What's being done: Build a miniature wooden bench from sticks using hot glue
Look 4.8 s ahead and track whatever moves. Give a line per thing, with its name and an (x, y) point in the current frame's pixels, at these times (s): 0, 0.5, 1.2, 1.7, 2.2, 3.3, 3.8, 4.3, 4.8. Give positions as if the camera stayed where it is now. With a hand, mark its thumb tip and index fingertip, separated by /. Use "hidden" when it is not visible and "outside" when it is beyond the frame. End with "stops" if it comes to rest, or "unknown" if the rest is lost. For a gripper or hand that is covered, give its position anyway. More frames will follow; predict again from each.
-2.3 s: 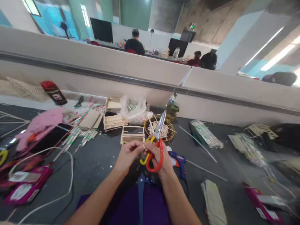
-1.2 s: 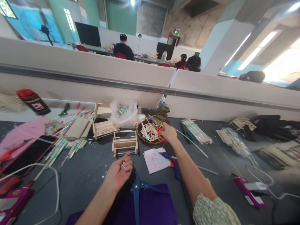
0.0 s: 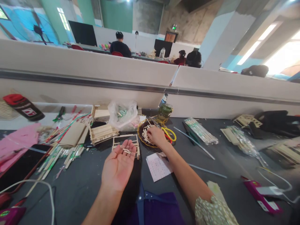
bunch of short wooden stick pieces: (127, 151) (122, 142) (119, 140) (122, 142) (121, 146) (124, 147) (123, 146) stops
left hand: (121, 147)/(125, 140) (115, 140)/(122, 134) (118, 141)/(118, 132) (120, 141)/(122, 132) (121, 143)/(122, 137) (122, 143)/(126, 136) (121, 143)/(125, 135) stops
right hand: (149, 133)/(149, 135) (144, 132)/(144, 132) (154, 132)/(151, 132) (150, 130)/(149, 131) (149, 126)/(149, 127) (148, 130)/(152, 132) (150, 132)/(152, 134) (153, 127)/(155, 127) (154, 125)/(155, 127)

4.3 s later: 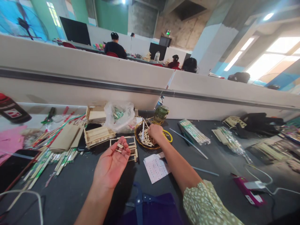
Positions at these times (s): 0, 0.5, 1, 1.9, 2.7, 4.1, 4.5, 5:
bunch of short wooden stick pieces: (120, 148) (120, 148) (121, 147) (121, 147) (121, 147) (134, 153) (134, 153) (138, 157)
left hand: (118, 145)/(121, 137) (118, 145)/(122, 137) (120, 145)/(122, 137) (115, 143)/(123, 135) (115, 144)/(122, 136) (125, 145)/(138, 140) (128, 146)/(139, 140) (138, 151)/(140, 146)
right hand: (150, 129)/(152, 129) (151, 127)/(153, 129) (155, 137)/(155, 138) (152, 136)/(153, 138) (152, 136)/(153, 137) (138, 145)/(138, 148) (141, 149)/(137, 146) (153, 148)/(153, 148)

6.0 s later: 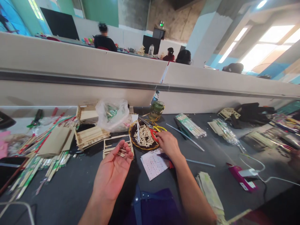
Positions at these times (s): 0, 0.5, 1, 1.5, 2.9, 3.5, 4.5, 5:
red and yellow scissors: (155, 130) (155, 127) (151, 124) stops
bunch of short wooden stick pieces: (122, 153) (122, 153) (122, 152) (122, 153) (96, 155) (100, 155) (107, 153) (107, 155)
left hand: (119, 148)/(122, 141) (119, 148)/(122, 141) (119, 148)/(122, 141) (120, 148)/(122, 141) (93, 151)/(94, 143) (97, 150)/(99, 141) (103, 149)/(107, 140) (103, 150)/(106, 141)
right hand: (158, 137)/(155, 137) (159, 131)/(158, 127) (155, 126)/(151, 122) (153, 142)/(150, 141) (167, 134)/(165, 135) (163, 135)/(163, 137) (182, 141)/(183, 141) (154, 137)/(153, 139)

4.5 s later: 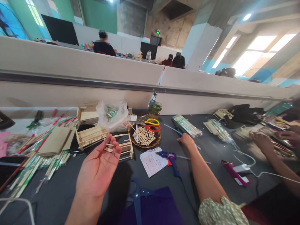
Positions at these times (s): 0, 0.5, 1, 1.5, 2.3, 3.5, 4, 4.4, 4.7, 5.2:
bunch of short wooden stick pieces: (109, 148) (109, 149) (109, 148) (109, 146) (121, 148) (116, 147) stops
left hand: (106, 144)/(109, 135) (106, 145)/(108, 136) (106, 144)/(109, 136) (104, 143)/(110, 132) (116, 145)/(123, 135) (115, 142)/(118, 134) (114, 144)/(119, 133) (111, 142)/(120, 133) (110, 142)/(119, 133) (114, 141)/(121, 134)
right hand: (180, 140)/(181, 140) (153, 135)/(152, 137) (156, 139)/(153, 140) (152, 139)/(153, 140) (127, 140)/(126, 140) (127, 138)/(122, 138) (121, 143)/(119, 144) (122, 143)/(120, 144) (119, 144)/(116, 143) (122, 143)/(123, 146)

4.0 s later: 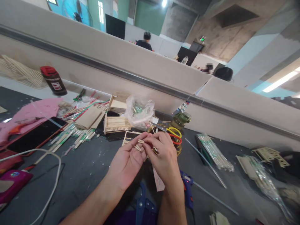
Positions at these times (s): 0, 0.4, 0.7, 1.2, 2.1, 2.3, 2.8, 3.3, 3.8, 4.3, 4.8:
bunch of short wooden stick pieces: (139, 145) (139, 145) (139, 145) (140, 145) (144, 137) (145, 136) (143, 133) (143, 138) (142, 136) (143, 139) (136, 141)
left hand: (138, 141)/(145, 132) (136, 138)/(146, 132) (135, 137)/(145, 131) (138, 138)/(147, 133) (146, 136)/(146, 142) (146, 137)/(146, 140) (145, 138)/(144, 139) (146, 143)/(144, 142) (142, 140)/(142, 140) (140, 134)/(142, 135) (131, 134)/(140, 127)
right hand: (146, 143)/(143, 143) (147, 143)/(144, 143) (144, 143)/(141, 141) (145, 142)/(145, 146) (146, 138)/(144, 136) (148, 136)/(147, 137) (147, 134)/(146, 135) (147, 137)/(146, 140) (144, 140)/(143, 138) (151, 135)/(150, 134) (147, 148)/(146, 149)

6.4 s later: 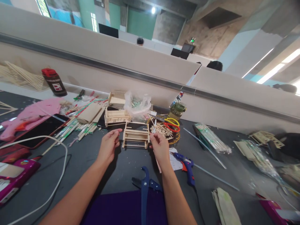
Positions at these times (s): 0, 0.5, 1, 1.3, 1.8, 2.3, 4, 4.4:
bunch of short wooden stick pieces: hidden hidden hidden hidden (121, 117) (136, 116) hidden hidden
miniature wooden bench frame: (136, 135) (137, 141) (138, 150) stops
blue long-handled cutter: (145, 184) (145, 184) (145, 184) (145, 184) (145, 184) (145, 184) (148, 182) (171, 160)
left hand: (122, 131)/(122, 130) (125, 135)/(125, 140) (120, 133)/(119, 129) (118, 130)/(120, 129) (122, 113)/(124, 110) (142, 121)/(141, 117) unknown
right hand: (150, 135)/(149, 137) (152, 139)/(153, 142) (159, 141)/(159, 144) (157, 129)/(156, 126) (152, 128)/(153, 128) (160, 132)/(162, 133) (165, 190)/(163, 196) (186, 168)/(185, 171)

